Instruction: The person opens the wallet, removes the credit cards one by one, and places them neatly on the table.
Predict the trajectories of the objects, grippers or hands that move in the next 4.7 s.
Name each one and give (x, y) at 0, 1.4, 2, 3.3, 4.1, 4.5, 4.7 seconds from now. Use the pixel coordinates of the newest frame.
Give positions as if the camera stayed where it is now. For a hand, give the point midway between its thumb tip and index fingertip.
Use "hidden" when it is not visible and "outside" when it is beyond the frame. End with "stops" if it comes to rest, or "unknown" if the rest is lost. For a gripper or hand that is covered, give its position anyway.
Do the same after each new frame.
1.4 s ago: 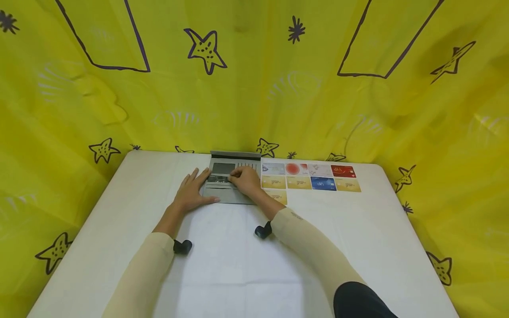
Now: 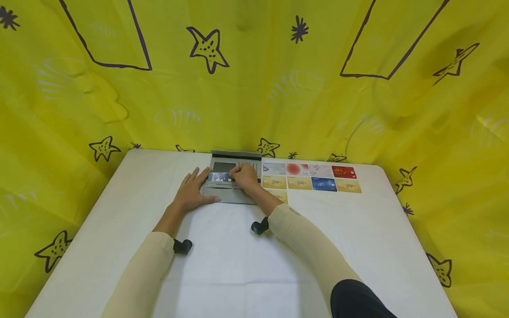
black VIP card: (221, 178) (227, 174) (231, 174) (247, 177) (261, 184) (269, 187) (275, 189)
right hand: (233, 175) (235, 175) (238, 176) (257, 176) (272, 184) (280, 186) (287, 188)

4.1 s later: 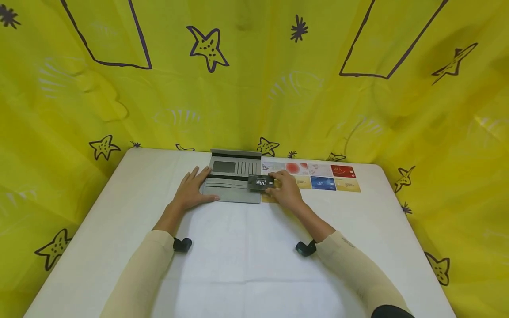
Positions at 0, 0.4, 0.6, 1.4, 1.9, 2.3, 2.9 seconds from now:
black VIP card: (261, 183) (268, 186) (275, 188) (295, 194) (301, 197) (301, 198) hidden
right hand: (272, 183) (280, 185) (286, 187) (307, 193) (313, 196) (310, 199) unknown

